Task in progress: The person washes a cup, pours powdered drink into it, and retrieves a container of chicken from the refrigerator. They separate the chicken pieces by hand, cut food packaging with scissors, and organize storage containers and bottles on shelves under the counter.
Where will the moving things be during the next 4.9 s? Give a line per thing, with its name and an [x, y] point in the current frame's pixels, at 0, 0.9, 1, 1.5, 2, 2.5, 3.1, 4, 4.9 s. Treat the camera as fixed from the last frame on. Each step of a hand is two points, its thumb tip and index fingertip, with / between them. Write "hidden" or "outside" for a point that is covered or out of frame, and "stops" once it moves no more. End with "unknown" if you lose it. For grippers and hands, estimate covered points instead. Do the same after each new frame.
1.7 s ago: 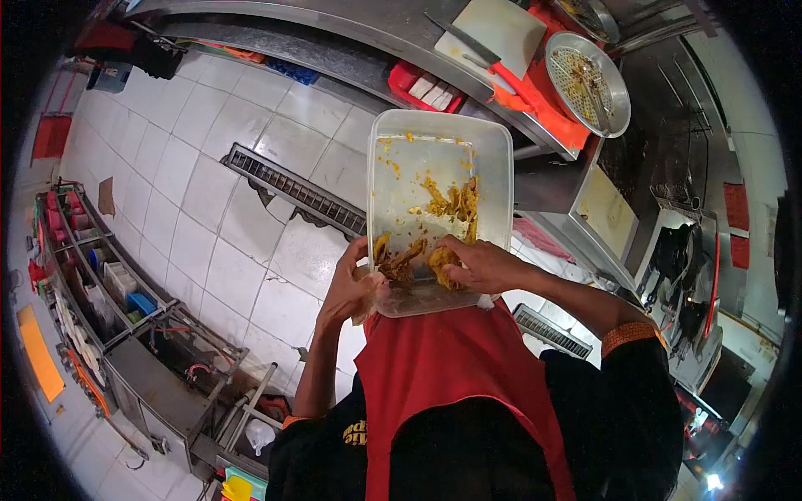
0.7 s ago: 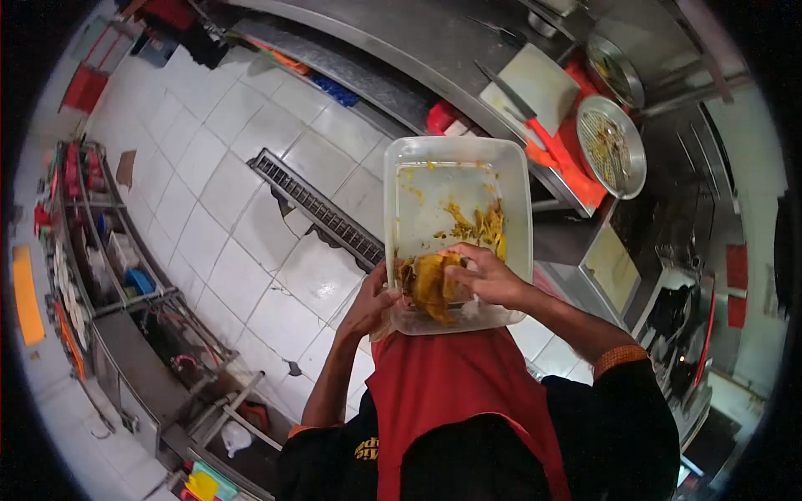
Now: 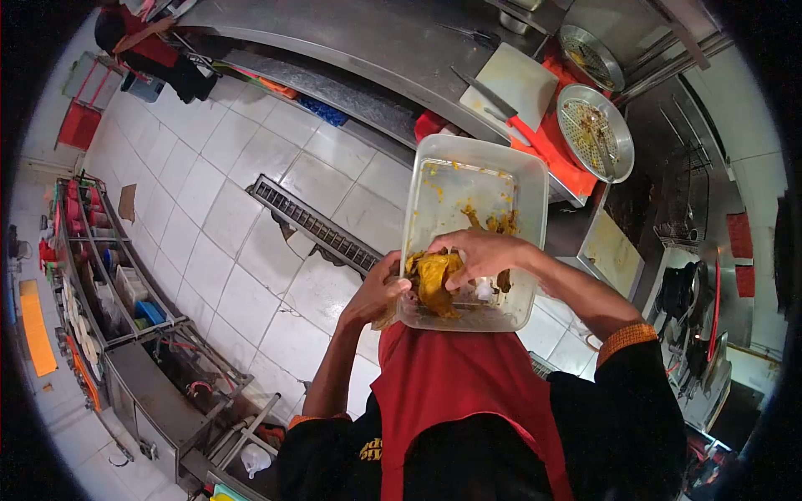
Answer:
translucent plastic container: [472, 233] [487, 225] [485, 223] [486, 229] [497, 232] [500, 230] [497, 237] [488, 235] [481, 231]
large yellow marinated chicken piece: [435, 281] [449, 252] [451, 214] [473, 186] [486, 189] [488, 186] [493, 194] [492, 203] [488, 205]
small yellow-brown marinated chicken piece: [494, 223] [507, 225] [509, 225] [516, 227] [524, 234] [524, 230] [523, 236] [521, 236] [507, 234]
small plastic packet of white food: [484, 289] [509, 265] [507, 240] hidden hidden hidden hidden hidden hidden
small plastic packet of tan food: [382, 319] [391, 298] [392, 298] [399, 306] [404, 308] [403, 304] [401, 305] [403, 310] [401, 313]
left hand: [412, 282]/[414, 255] [420, 260]/[428, 240] [421, 261]/[429, 237] [423, 269]/[433, 247] [430, 271]/[441, 248] [432, 266]/[439, 245] [430, 274]/[434, 244] [427, 280]/[429, 248] [420, 280]/[426, 252]
right hand: [455, 288]/[430, 253] [469, 245]/[457, 232] [468, 211]/[465, 198] [471, 264]/[449, 251] [464, 273]/[449, 260] [476, 269]/[469, 257] [464, 276]/[460, 263] [494, 295]/[498, 272] [502, 277]/[505, 245]

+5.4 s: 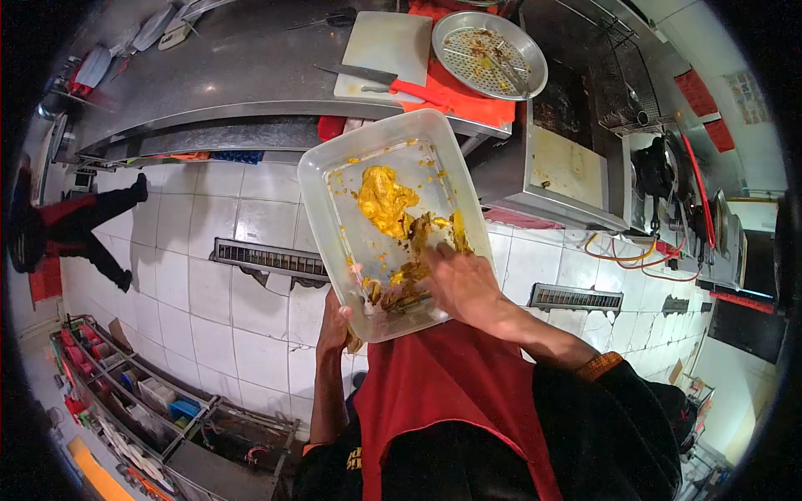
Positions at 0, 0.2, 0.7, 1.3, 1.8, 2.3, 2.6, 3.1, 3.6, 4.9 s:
translucent plastic container: [393, 224] [395, 226] [398, 235] [404, 192] [376, 157] [366, 141] [337, 206] [353, 245] [371, 238] [304, 169]
large yellow marinated chicken piece: [385, 200] [385, 200] [390, 209] [380, 185] [335, 175] [352, 150] [341, 184] [358, 211] [372, 204] [310, 132]
small yellow-brown marinated chicken piece: [421, 233] [423, 229] [411, 246] [543, 124] hidden hidden hidden hidden hidden hidden
small plastic packet of white food: hidden hidden [438, 286] [579, 170] [539, 102] [551, 118] hidden hidden hidden [498, 226]
small plastic packet of tan food: [353, 342] [353, 342] [349, 341] hidden hidden hidden [349, 331] [356, 355] [365, 348] [304, 292]
left hand: [347, 309]/[355, 266] [347, 311]/[356, 268] [349, 309]/[356, 270] [341, 274]/[337, 251] [337, 249]/[337, 239] [354, 247]/[342, 229] [333, 286]/[331, 258] [350, 323]/[341, 285] [361, 314]/[349, 276] [282, 248]/[291, 226]
right hand: [441, 280]/[429, 251] [435, 261]/[421, 241] [422, 257]/[414, 246] [558, 127]/[546, 116] [546, 109]/[550, 105] [526, 70]/[519, 60] [404, 205]/[396, 186] [426, 260]/[419, 247] [431, 268]/[427, 246] [479, 158]/[462, 179]

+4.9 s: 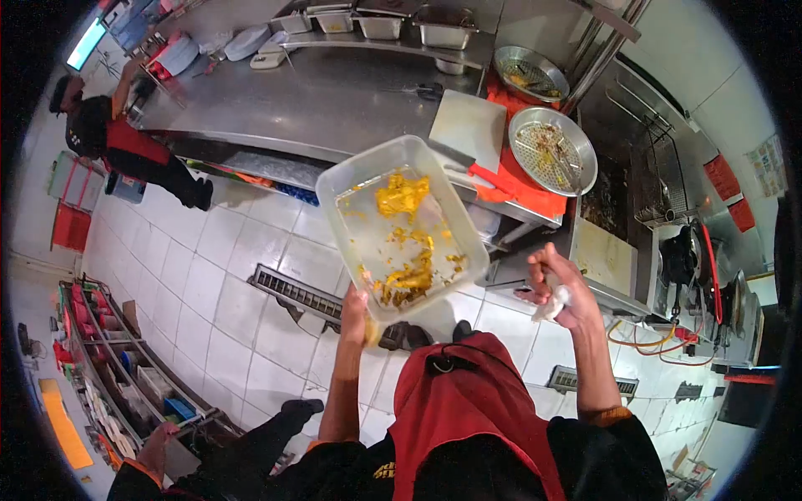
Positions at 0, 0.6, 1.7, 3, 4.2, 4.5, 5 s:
translucent plastic container: [401, 228] [370, 127] [373, 102] stops
large yellow marinated chicken piece: [401, 195] [390, 112] [396, 90] stops
small plastic packet of white food: [553, 301] [522, 218] [469, 135] [469, 135] hidden hidden [474, 127]
small plastic packet of tan food: [371, 333] [310, 174] [357, 172] [456, 135] [455, 128] stops
black-handled scissors: [422, 90] [422, 90] [422, 90] [422, 90] [437, 91] [440, 91] [470, 159]
red-handled knife: [471, 167] [471, 167] [455, 160] hidden [467, 169] stops
left hand: [362, 290]/[369, 274] [318, 128]/[330, 136] [354, 125]/[360, 140] [430, 106]/[439, 114] [460, 137]/[469, 132] [466, 126]/[470, 122] [466, 119]/[467, 119]
right hand: [550, 247]/[534, 261] [529, 182]/[516, 191] [452, 169]/[462, 150] [456, 127]/[458, 103] [433, 85]/[433, 75] [447, 91]/[449, 87] [487, 143]/[467, 152]

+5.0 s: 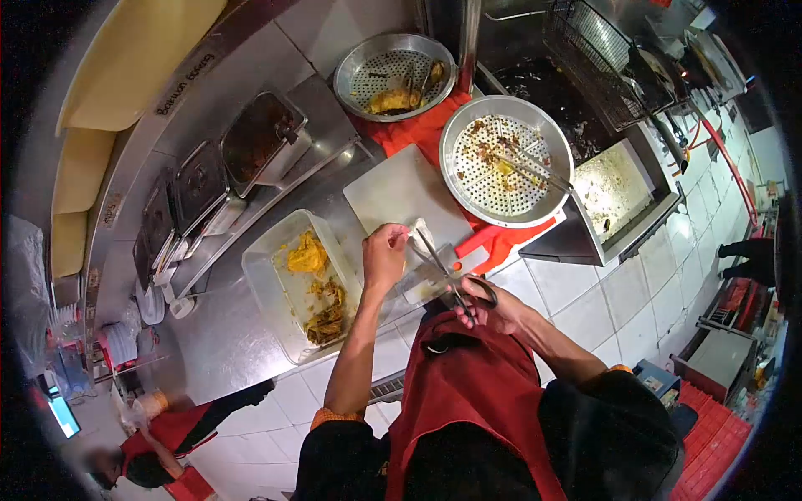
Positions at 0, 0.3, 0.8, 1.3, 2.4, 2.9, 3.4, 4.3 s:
small plastic packet of white food: [420, 234] [422, 235] [406, 235] [390, 227] [668, 382] [703, 367] [714, 376] [706, 417]
black-handled scissors: [454, 282] [437, 261] [437, 265] [434, 218] [434, 218] hidden hidden hidden
left hand: [405, 236]/[405, 231] [407, 238]/[408, 234] [372, 224]/[373, 220] [378, 211]/[383, 208] [678, 372]/[669, 376] [713, 356]/[703, 366] [718, 384]/[713, 382] [716, 413]/[712, 415]
right hand: [465, 279]/[450, 291] [449, 252]/[433, 266] [446, 295]/[452, 250] [402, 228]/[398, 214] [668, 389]/[667, 389] [707, 377]/[705, 376] [711, 387]/[708, 384] [699, 429]/[700, 425]

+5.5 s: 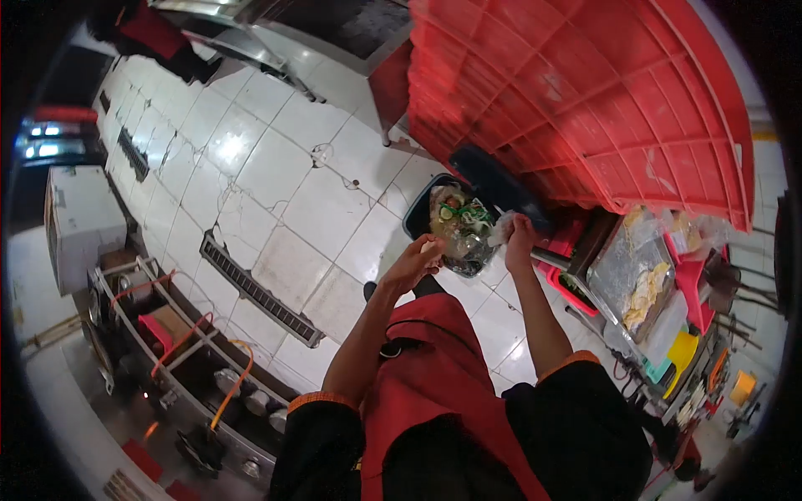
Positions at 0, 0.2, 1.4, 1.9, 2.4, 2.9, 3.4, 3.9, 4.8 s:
small plastic packet of white food: [504, 229] [453, 253] [193, 366] [187, 402] [210, 409] [211, 391] [220, 389] [212, 398] [211, 394]
left hand: [439, 245]/[443, 243] [392, 248]/[405, 241] [215, 392]/[215, 392] [185, 403]/[185, 400] [206, 409]/[207, 408] [210, 394]/[212, 398] [216, 388]/[220, 391] [214, 397]/[214, 397] [210, 396]/[215, 397]
right hand: [514, 216]/[510, 219] [481, 229]/[500, 218] [193, 368]/[192, 363] [186, 401]/[187, 402] [203, 407]/[206, 406] [204, 387]/[206, 385] [211, 397]/[215, 398] [207, 398]/[210, 398] [208, 393]/[210, 394]

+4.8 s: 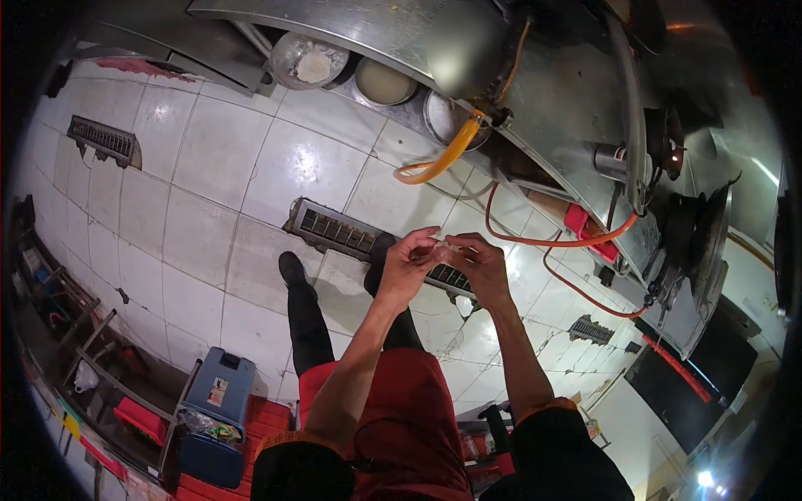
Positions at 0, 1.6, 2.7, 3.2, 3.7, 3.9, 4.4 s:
small plastic packet of white food: [442, 248] [490, 183] hidden hidden hidden hidden hidden
left hand: [441, 252]/[437, 228] [430, 310]/[420, 283] unknown
right hand: [448, 257]/[449, 237] [503, 172]/[491, 172] unknown

